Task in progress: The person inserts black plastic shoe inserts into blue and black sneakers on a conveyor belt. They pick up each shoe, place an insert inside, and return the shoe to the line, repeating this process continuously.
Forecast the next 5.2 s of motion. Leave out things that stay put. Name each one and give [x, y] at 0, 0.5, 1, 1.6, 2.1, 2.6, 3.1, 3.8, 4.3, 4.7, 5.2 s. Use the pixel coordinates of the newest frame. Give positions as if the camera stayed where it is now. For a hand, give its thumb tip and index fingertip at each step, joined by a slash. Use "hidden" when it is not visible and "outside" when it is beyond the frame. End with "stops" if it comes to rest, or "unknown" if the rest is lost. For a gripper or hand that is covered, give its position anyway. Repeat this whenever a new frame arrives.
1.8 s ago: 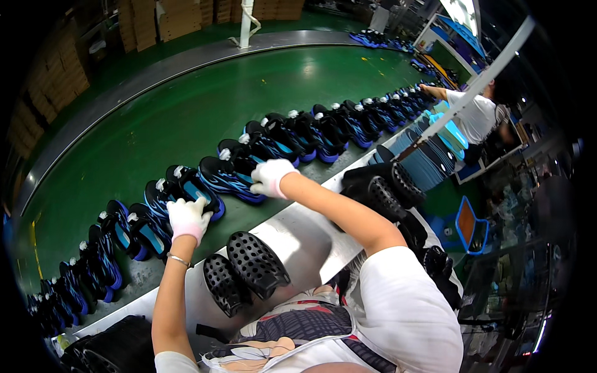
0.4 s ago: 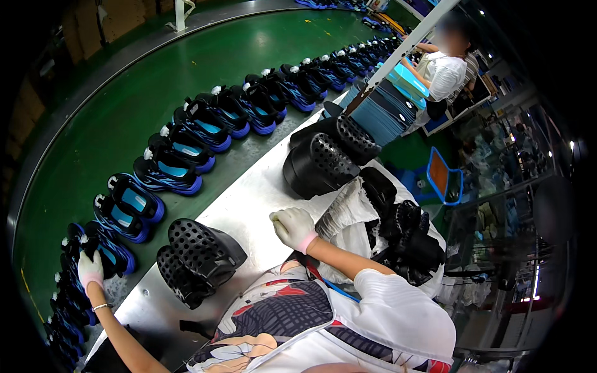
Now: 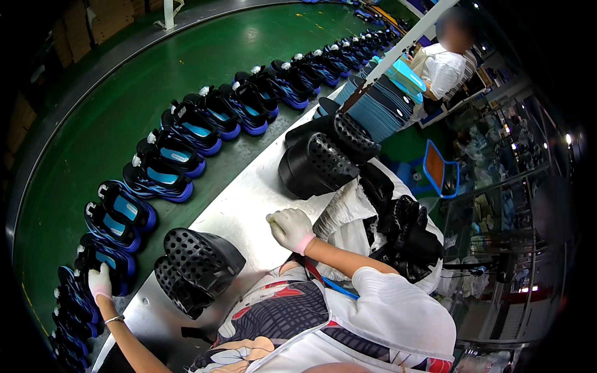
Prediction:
blue and black sneaker: [95, 270] [102, 258] [90, 277] [93, 292] [93, 292] [85, 289] [85, 292] [89, 310] [89, 298] [92, 295] [90, 289]
blue and black sneaker: [112, 258] [124, 247] [108, 259] [99, 270] [99, 270] [104, 269] [95, 261] [84, 271] stops
blue and black sneaker: [112, 227] [112, 227] [112, 227] [91, 226] [108, 215] [103, 225] stops
blue and black sneaker: [129, 205] [129, 205] [129, 205] [129, 205] [128, 191] [117, 198] stops
black perforated shoe insert: [179, 285] [179, 285] [179, 285] [179, 285] [179, 285] [179, 285] [174, 295] [119, 290] [91, 279] hidden hidden
left hand: [104, 263]/[101, 271] [110, 241]/[107, 249] [98, 264]/[99, 270] [122, 235]/[110, 229] [135, 226]/[127, 222] [118, 274]/[103, 273] [111, 268]/[92, 266] [95, 296]/[98, 287] [121, 283]/[110, 280] [118, 277]/[121, 280] [118, 279]/[117, 283]
right hand: [273, 224]/[272, 221] [270, 226]/[269, 223] [276, 213]/[272, 209] [150, 203]/[146, 196] [148, 205]/[148, 194] [196, 300]/[186, 286] [200, 299]/[188, 286] [124, 312]/[123, 287] [94, 277]/[94, 266] [100, 284]/[103, 275] [97, 290]/[93, 287]

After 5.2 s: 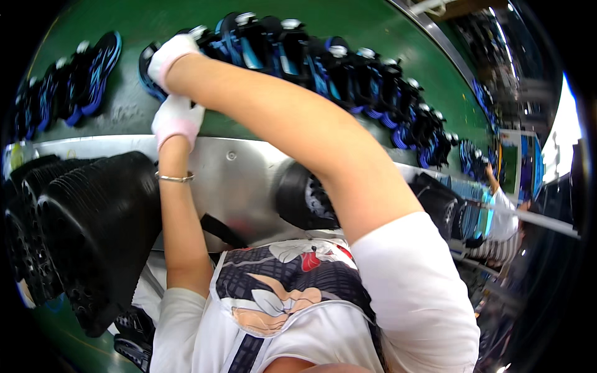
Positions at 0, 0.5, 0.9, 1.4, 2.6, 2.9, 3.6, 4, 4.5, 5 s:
blue and black sneaker: [157, 71] [126, 77] stops
blue and black sneaker: [191, 51] [191, 51] [191, 51] [191, 51] [168, 50] [166, 47] [159, 60] stops
blue and black sneaker: [247, 42] [247, 42] [247, 42] [247, 42] [247, 42] [247, 42] [247, 42] [192, 37] [225, 38] [268, 60]
blue and black sneaker: [291, 51] [291, 51] [291, 51] [291, 51] [291, 51] [291, 51] [291, 51] [223, 45] [245, 53] [290, 73]
blue and black sneaker: [355, 109] [355, 109] [355, 109] [355, 109] hidden hidden hidden [261, 64] [277, 69] [328, 86]
blue and black sneaker: hidden [366, 93] [366, 93] [366, 93] hidden hidden hidden [302, 48] [319, 63] [359, 88]
black perforated shoe insert: [368, 189] [368, 189] [356, 181] [352, 186] [178, 47] hidden hidden hidden hidden hidden
left hand: [201, 98]/[188, 99] [209, 81]/[200, 63] [251, 110]/[248, 92] [332, 157]/[337, 123] [205, 80]/[198, 74] [204, 76]/[197, 82] [184, 81]/[171, 77] [235, 76]/[219, 58] [262, 83]/[247, 69] [300, 110]/[298, 94]
right hand: [170, 80]/[165, 73] [387, 168]/[386, 154] [354, 208]/[364, 186] [365, 226]/[384, 204] [183, 46]/[207, 36] [174, 57]/[184, 51] [199, 52]/[208, 53] [278, 100]/[287, 81] [310, 108]/[317, 95] [369, 123]/[374, 108]

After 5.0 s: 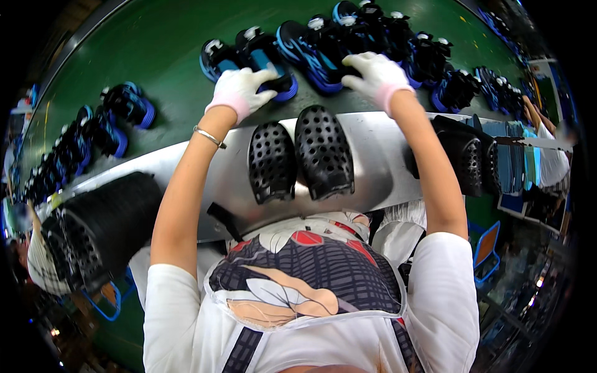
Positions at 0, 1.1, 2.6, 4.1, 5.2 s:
blue and black sneaker: [221, 62] [220, 70] [192, 70] [174, 70] [143, 101]
blue and black sneaker: [266, 62] [238, 61] [238, 61] [238, 61] [213, 72]
blue and black sneaker: [310, 58] [235, 60] stops
blue and black sneaker: [336, 47] [318, 46] stops
black perforated shoe insert: [272, 161] [225, 146] hidden hidden hidden
left hand: [271, 92]/[266, 78] [180, 108]/[233, 94] [231, 106]/[223, 104] [198, 99]/[185, 74] [228, 93]/[221, 88]
right hand: [346, 77]/[348, 60] [268, 185]/[276, 158] [205, 91]/[199, 86] [399, 95]/[399, 89] [321, 196]/[334, 166]

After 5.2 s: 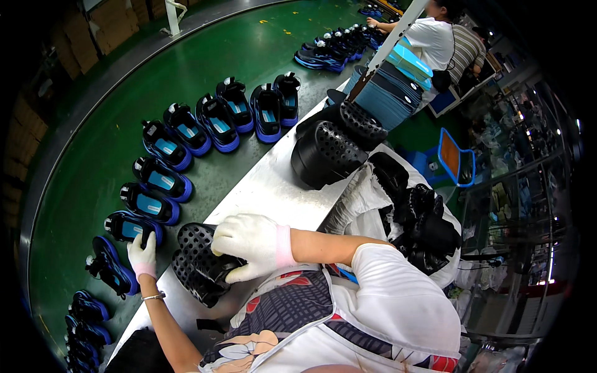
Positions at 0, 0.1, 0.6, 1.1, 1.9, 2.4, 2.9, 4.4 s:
blue and black sneaker: [112, 266] [112, 266] [112, 266] [112, 266] [112, 266] [112, 266] [112, 266] [102, 291]
blue and black sneaker: [132, 228] [132, 227] hidden hidden [111, 249] [114, 246] [114, 250] [115, 257]
blue and black sneaker: [168, 145] [168, 145] [168, 145] [168, 145] hidden hidden hidden [139, 173]
black perforated shoe insert: [203, 250] [203, 250] [158, 256] [131, 249] [129, 239] [120, 238] hidden hidden
left hand: [152, 236]/[146, 234] [151, 236]/[143, 232] [105, 258]/[123, 222] [123, 265]/[118, 226] [149, 251]/[136, 245] [149, 243]/[148, 244] [146, 249]/[144, 248] [111, 263]/[106, 269]
right hand: [232, 274]/[223, 251] [232, 273]/[222, 251] [201, 279]/[187, 252] [171, 257]/[163, 228] [126, 244]/[139, 224] [121, 249]/[128, 235] [123, 250]/[123, 242] [164, 186]/[155, 173]

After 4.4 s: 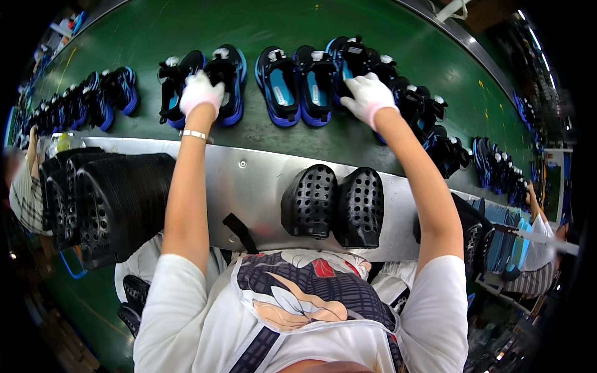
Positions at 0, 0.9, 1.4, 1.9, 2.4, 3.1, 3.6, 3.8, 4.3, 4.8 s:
blue and black sneaker: [177, 90] [160, 95] stops
blue and black sneaker: [227, 82] [202, 85] stops
blue and black sneaker: [278, 86] [287, 79] [281, 81] [281, 81] [281, 81] [270, 82] [262, 84] [258, 85] [253, 89] [227, 100]
blue and black sneaker: [347, 67] [317, 80] stops
black perforated shoe insert: [314, 200] [314, 200] [308, 189] [297, 192] [280, 140] hidden hidden hidden hidden hidden
black perforated shoe insert: [361, 206] [361, 206] [361, 206] [361, 206] [361, 206] [361, 206] [361, 206] [361, 206] [361, 206] [357, 194]
left hand: [217, 82]/[204, 80] [317, 125]/[320, 110] [271, 134]/[268, 116] [272, 128]/[313, 126] [243, 99]/[262, 100] [302, 125]/[291, 117] [296, 128]/[287, 124] [289, 120]/[279, 113] [269, 114]/[259, 97] [298, 148]/[300, 131]
right hand: [346, 99]/[349, 82] [388, 150]/[389, 142] [314, 215]/[325, 204] [327, 238]/[342, 221] [283, 166]/[307, 153] [286, 95]/[296, 92] [284, 92]/[276, 84] [277, 91]/[272, 81] [365, 227]/[372, 209] [366, 238]/[379, 215]

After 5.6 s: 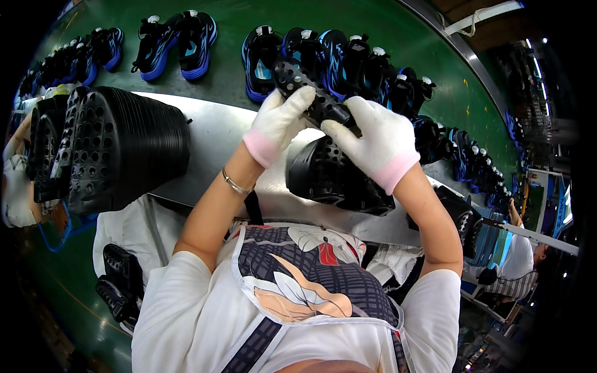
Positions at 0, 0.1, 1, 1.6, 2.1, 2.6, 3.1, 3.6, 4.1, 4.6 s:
blue and black sneaker: [302, 51] [302, 51] [296, 53] [281, 60] [259, 58] stops
blue and black sneaker: [336, 63] [336, 63] [336, 63] [336, 63] [336, 63] [336, 63] [336, 63] [336, 63] [293, 53] [291, 55]
black perforated shoe insert: [328, 170] [328, 170] [328, 170] [328, 170] [326, 161] [324, 166] [307, 129] [326, 68] [310, 54] hidden
left hand: [308, 87]/[318, 86] [309, 86]/[319, 89] [314, 105]/[312, 100] [277, 84]/[276, 73] [296, 113]/[296, 100] [303, 119]/[301, 106] [290, 80]/[306, 81] [299, 64]/[296, 57] [311, 96]/[311, 88] [303, 99]/[299, 98]
right hand: [326, 126]/[353, 120] [328, 118]/[351, 117] [298, 71]/[311, 72] [315, 99]/[326, 96] [332, 182]/[337, 171] [330, 195]/[337, 172] [324, 161]/[340, 141] [340, 88]/[358, 89] [328, 58]/[338, 59] [302, 75]/[313, 75]

